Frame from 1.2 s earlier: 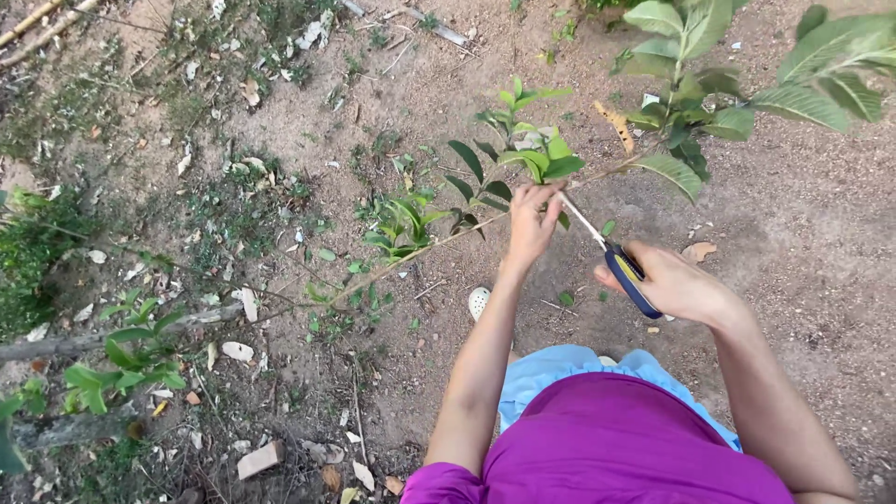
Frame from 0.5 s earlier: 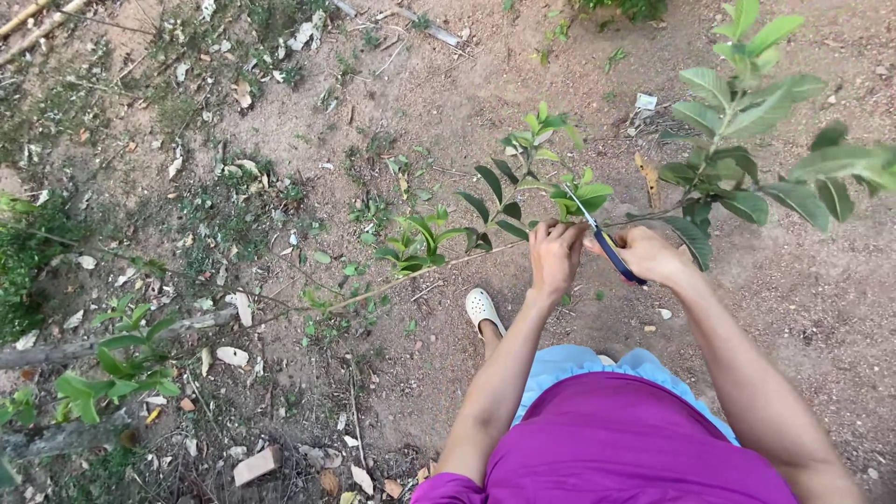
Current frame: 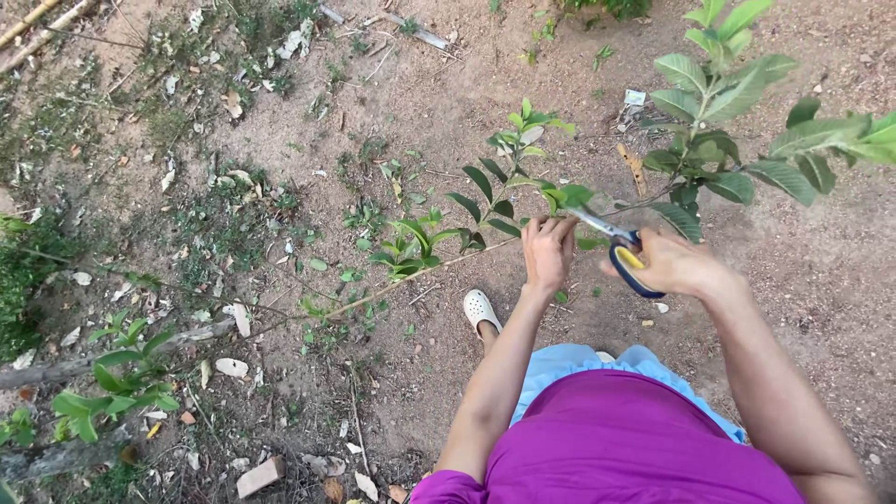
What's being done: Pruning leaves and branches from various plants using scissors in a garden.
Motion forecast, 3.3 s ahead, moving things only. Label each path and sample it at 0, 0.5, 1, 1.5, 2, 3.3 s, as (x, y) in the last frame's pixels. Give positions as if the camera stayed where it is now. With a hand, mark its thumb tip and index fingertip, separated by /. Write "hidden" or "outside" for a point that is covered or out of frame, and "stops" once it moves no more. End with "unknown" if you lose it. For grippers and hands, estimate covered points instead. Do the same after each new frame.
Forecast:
blue and yellow scissors: (620, 246) (600, 240) (612, 255) (597, 241) (615, 270) (562, 237)
long leafy guava branch: (588, 218) (580, 224) (584, 226) (578, 225) (529, 170) (525, 172)
left hand: (573, 227)/(577, 216) (569, 235)/(573, 221) (573, 236)/(572, 226) (568, 237)/(569, 225) (538, 192)/(521, 175) (522, 188)/(524, 185)
right hand: (606, 265)/(641, 263) (587, 258)/(623, 255) (600, 281)/(647, 274) (585, 255)/(619, 251) (608, 294)/(619, 290) (554, 245)/(549, 257)

